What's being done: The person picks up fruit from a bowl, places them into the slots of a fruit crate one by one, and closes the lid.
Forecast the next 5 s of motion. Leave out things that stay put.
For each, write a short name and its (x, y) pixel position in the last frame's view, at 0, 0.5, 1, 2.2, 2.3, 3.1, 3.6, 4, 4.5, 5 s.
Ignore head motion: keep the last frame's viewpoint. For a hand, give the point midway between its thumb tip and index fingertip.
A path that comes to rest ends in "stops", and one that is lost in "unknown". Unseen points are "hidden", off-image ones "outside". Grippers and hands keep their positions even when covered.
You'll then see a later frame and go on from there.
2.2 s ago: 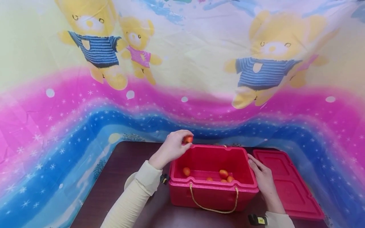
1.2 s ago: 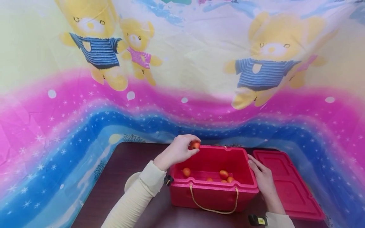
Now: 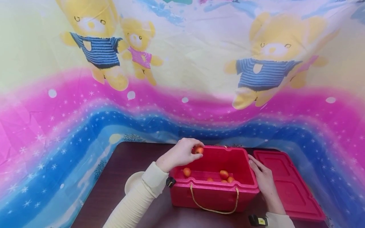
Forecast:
small red-orange fruit: (199, 150) (215, 176) stops
small yellow-orange fruit: hidden hidden hidden (146, 181) (146, 182) (147, 185) (145, 181) (144, 176) (147, 170) (151, 160)
left hand: (205, 153) (204, 152) (196, 148) (152, 180) (151, 182) (149, 186) (148, 182) (148, 177) (150, 171) (155, 161)

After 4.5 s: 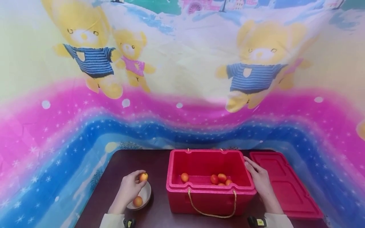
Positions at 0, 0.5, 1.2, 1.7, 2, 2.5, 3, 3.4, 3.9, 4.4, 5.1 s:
small yellow-orange fruit: (144, 177) (148, 166) (157, 153) (159, 149) (160, 147) (165, 142) (170, 140) (174, 140) (178, 139) (182, 139) (189, 142)
left hand: (147, 178) (152, 167) (162, 154) (164, 150) (165, 147) (170, 144) (175, 142) (179, 141) (183, 140) (187, 140) (194, 144)

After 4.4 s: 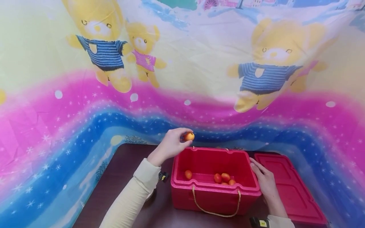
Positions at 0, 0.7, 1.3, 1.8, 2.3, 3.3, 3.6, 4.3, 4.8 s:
small yellow-orange fruit: (190, 137) (196, 139) (200, 143) (203, 148) (205, 154) hidden hidden hidden hidden
left hand: (195, 138) (201, 142) (205, 145) (208, 151) (209, 156) (185, 146) (166, 150) (151, 177) (148, 189)

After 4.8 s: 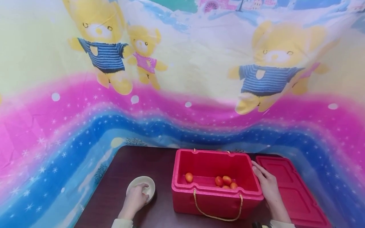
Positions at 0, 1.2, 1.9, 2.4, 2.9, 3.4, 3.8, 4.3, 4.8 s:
small yellow-orange fruit: hidden (146, 190) (145, 184) (146, 176) (148, 168) (151, 155) (156, 148) (163, 144) (172, 139)
left hand: (149, 192) (148, 192) (148, 184) (150, 176) (152, 167) (156, 156) (161, 148) (169, 144) (177, 140)

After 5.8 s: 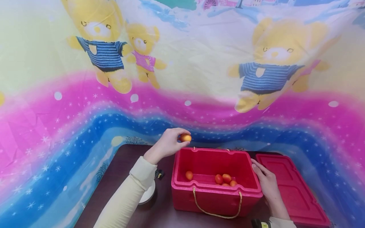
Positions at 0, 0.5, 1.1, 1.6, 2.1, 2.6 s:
small yellow-orange fruit: (186, 138) (194, 145) (202, 148) (205, 152) (218, 182) (218, 182)
left hand: (192, 141) (201, 146) (207, 151) (210, 155) stops

